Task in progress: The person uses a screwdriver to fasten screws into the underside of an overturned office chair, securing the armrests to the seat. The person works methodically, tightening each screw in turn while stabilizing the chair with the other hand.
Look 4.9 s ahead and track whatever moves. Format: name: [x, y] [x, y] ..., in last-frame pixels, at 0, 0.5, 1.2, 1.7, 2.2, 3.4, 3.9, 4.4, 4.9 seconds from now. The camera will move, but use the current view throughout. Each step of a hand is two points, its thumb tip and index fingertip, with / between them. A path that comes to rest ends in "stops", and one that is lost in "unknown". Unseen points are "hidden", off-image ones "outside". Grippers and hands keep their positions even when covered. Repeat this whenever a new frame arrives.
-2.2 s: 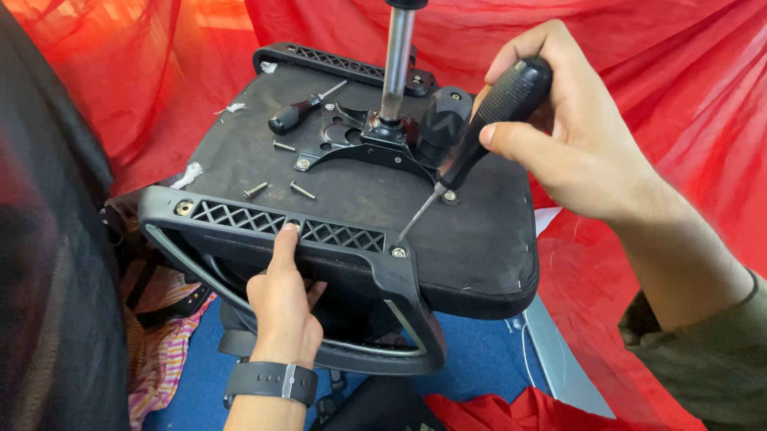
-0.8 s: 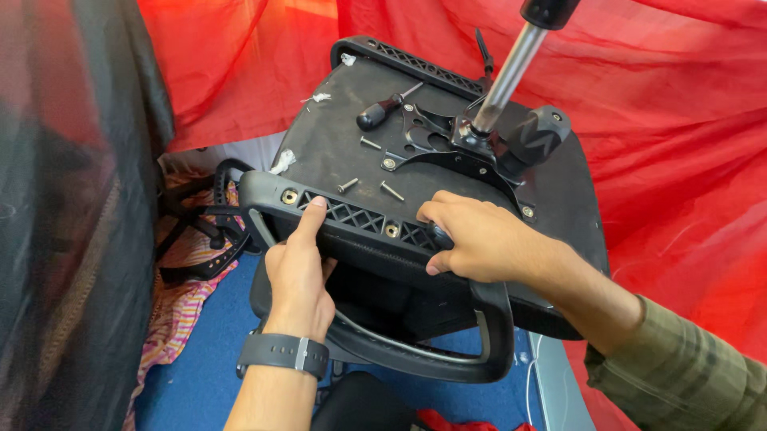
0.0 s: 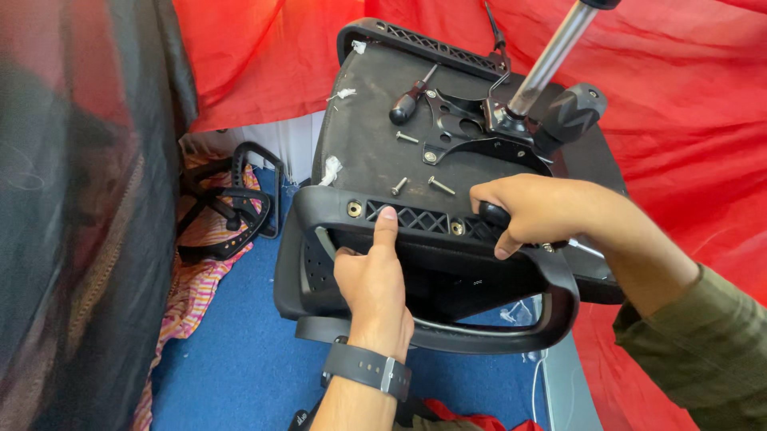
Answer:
large black-handled screwdriver: [509, 223] [460, 173] [450, 179] [449, 153] [432, 153] [387, 163] [382, 173] stops
silver screw: [441, 186] hidden hidden [409, 169] [390, 172] [362, 200] [360, 210] stops
black plastic lattice armrest: [453, 232] [470, 233] [450, 227] [463, 225] stops
left hand: [386, 210]/[380, 221] [411, 220]/[411, 238] [346, 226]/[369, 264] [357, 226]/[387, 225] [380, 211]/[388, 212] [381, 208]/[380, 209] [383, 207]/[383, 207] [387, 209]/[385, 212] [386, 209]/[388, 212]
right hand: [499, 260]/[491, 222] [436, 194]/[450, 179] [439, 184]/[439, 170] [425, 178]/[420, 175] [407, 178]/[402, 175] [374, 191]/[367, 177] [362, 207]/[372, 191] [362, 209]/[368, 191] [367, 202]/[394, 186]

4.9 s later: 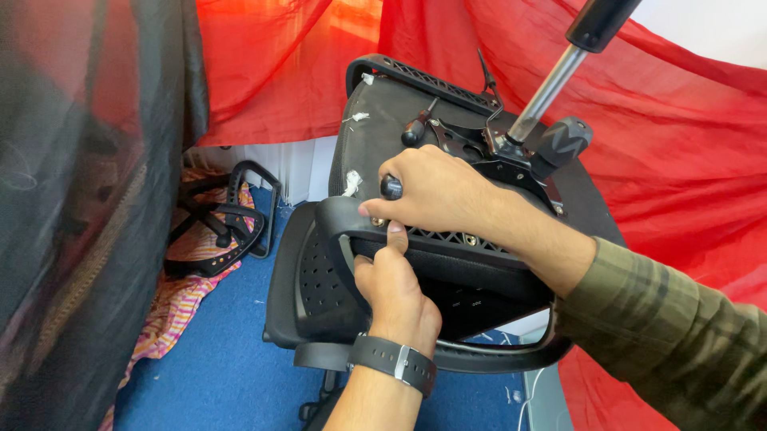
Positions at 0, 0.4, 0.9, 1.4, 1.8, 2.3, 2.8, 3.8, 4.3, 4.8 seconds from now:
large black-handled screwdriver: [392, 187] [393, 189] [400, 192] [398, 195] [399, 194] [397, 197] [384, 198] [390, 199] [402, 184] [453, 113]
black plastic lattice armrest: [467, 243] [468, 244] [471, 249] [470, 248] [468, 251] [456, 257] [412, 253] [419, 254] [465, 250] [464, 245]
left hand: [393, 222]/[393, 226] [395, 224]/[393, 224] [396, 223]/[391, 221] [396, 224]/[387, 223] [392, 224]/[388, 226] [394, 227]/[385, 229] [399, 238]/[387, 231] [397, 236]/[389, 231] [391, 225]/[388, 231] [385, 224]/[384, 234]
right hand: [376, 213]/[401, 201] [372, 219]/[413, 209] [369, 226]/[398, 205] [372, 226]/[375, 199] [372, 220]/[384, 196] [375, 217]/[380, 200] [369, 210]/[387, 205] [368, 216]/[400, 221] [376, 208]/[393, 185] [444, 129]/[434, 52]

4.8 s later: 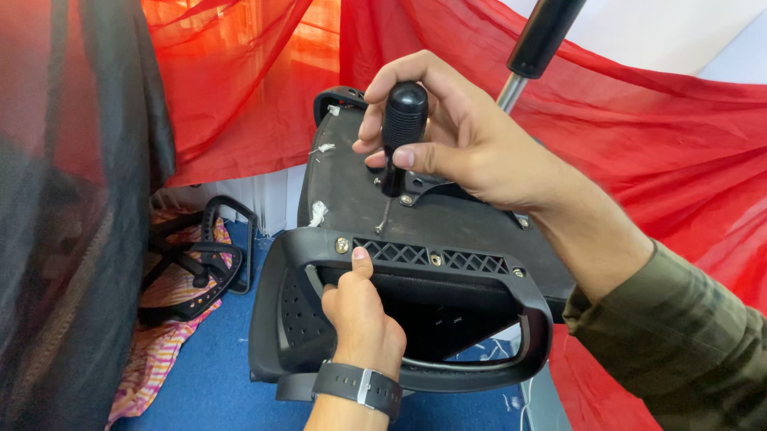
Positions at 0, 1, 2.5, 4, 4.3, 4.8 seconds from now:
large black-handled screwdriver: [399, 150] [391, 157] [386, 153] [377, 164] [368, 163] [360, 160]
right hand: [393, 165]/[375, 97] [401, 165]/[401, 115] [374, 164]/[377, 73] [370, 120]/[371, 102] [330, 139]/[347, 107] [347, 111]/[345, 87]

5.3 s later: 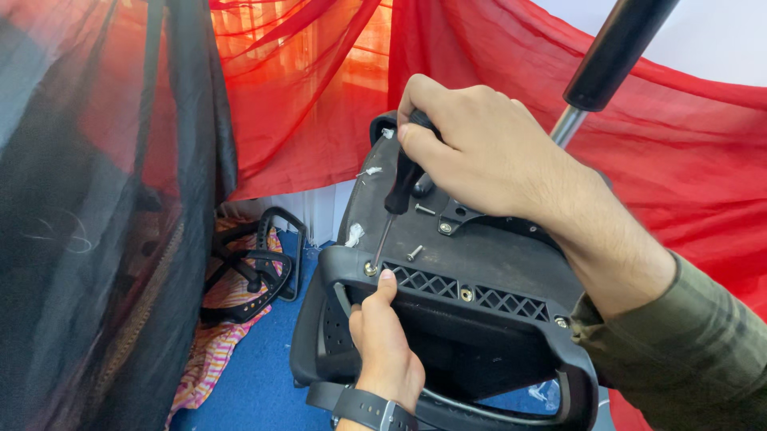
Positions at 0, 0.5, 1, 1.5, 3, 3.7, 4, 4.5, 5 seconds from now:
silver screw: [372, 268] [372, 266] [370, 266] [372, 266] [373, 257] [370, 259] [364, 257] stops
black plastic lattice armrest: [465, 298] [466, 300] [465, 300] [467, 299] [453, 301] [451, 299] [449, 298] stops
left hand: [384, 273]/[388, 273] [376, 269]/[393, 276] [372, 270]/[387, 279] [374, 268]/[391, 282] [366, 266]/[379, 286] [363, 265]/[378, 284] [362, 261]/[376, 283] [364, 263]/[372, 270] [360, 262]/[374, 273]
right hand: [407, 129]/[412, 119] [356, 157]/[399, 143] [370, 151]/[378, 105] [386, 133]/[379, 88] [414, 140]/[411, 109] [387, 146]/[394, 115] [382, 136]/[420, 130] [383, 150]/[408, 128] [407, 145]/[393, 118]

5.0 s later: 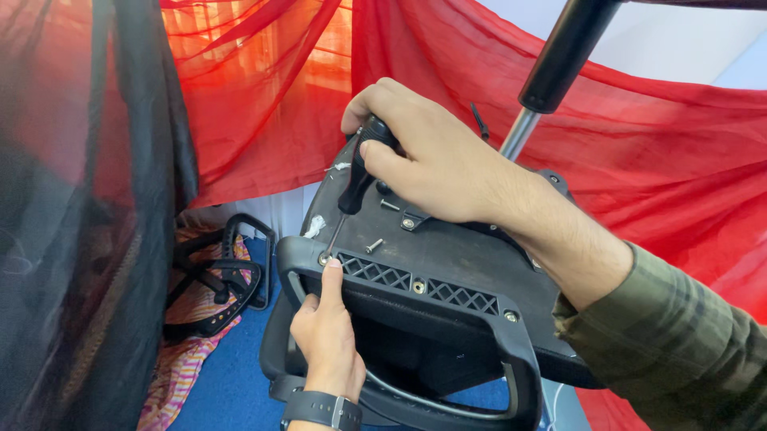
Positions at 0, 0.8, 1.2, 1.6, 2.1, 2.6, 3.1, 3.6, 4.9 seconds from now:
right hand: [367, 146]/[352, 121] [378, 163]/[369, 128] [359, 166]/[362, 131] [356, 166]/[368, 131] [347, 155]/[362, 130] [351, 170]/[364, 135] [349, 156]/[376, 127] [338, 178]/[389, 144] [336, 153]/[360, 138]

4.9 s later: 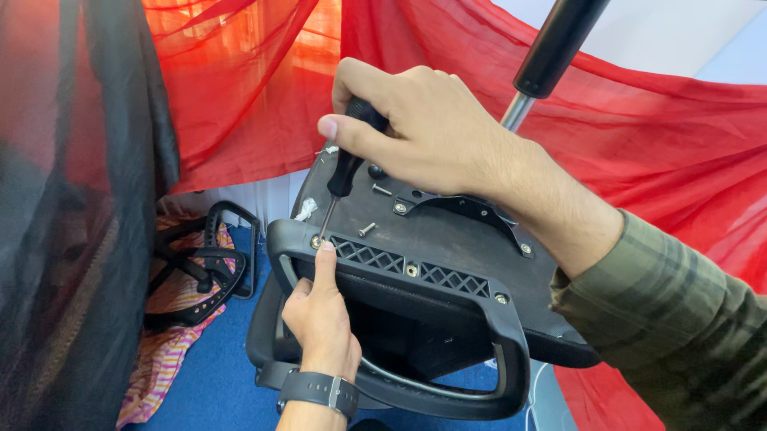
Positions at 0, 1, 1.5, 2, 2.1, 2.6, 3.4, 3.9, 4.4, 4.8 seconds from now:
large black-handled screwdriver: [346, 165] [425, 140] [436, 146] [365, 211] [365, 210] [366, 213] [373, 219] [379, 230] [384, 231] [390, 228]
left hand: [324, 247]/[338, 258] [329, 247]/[339, 263] [365, 256]/[369, 263] [369, 255]/[369, 263] [370, 256]/[370, 263] [369, 257]/[375, 265] [349, 260]/[334, 296] [313, 231]/[305, 210] [317, 240]/[307, 221] [327, 251]/[312, 236]
right hand: [331, 131]/[355, 117] [422, 100]/[429, 90] [405, 149]/[415, 134] [348, 229]/[355, 218] [349, 231]/[359, 220] [360, 229]/[361, 225] [367, 229]/[369, 226] [377, 240]/[380, 228] [381, 244]/[387, 232] [391, 248]/[393, 241]

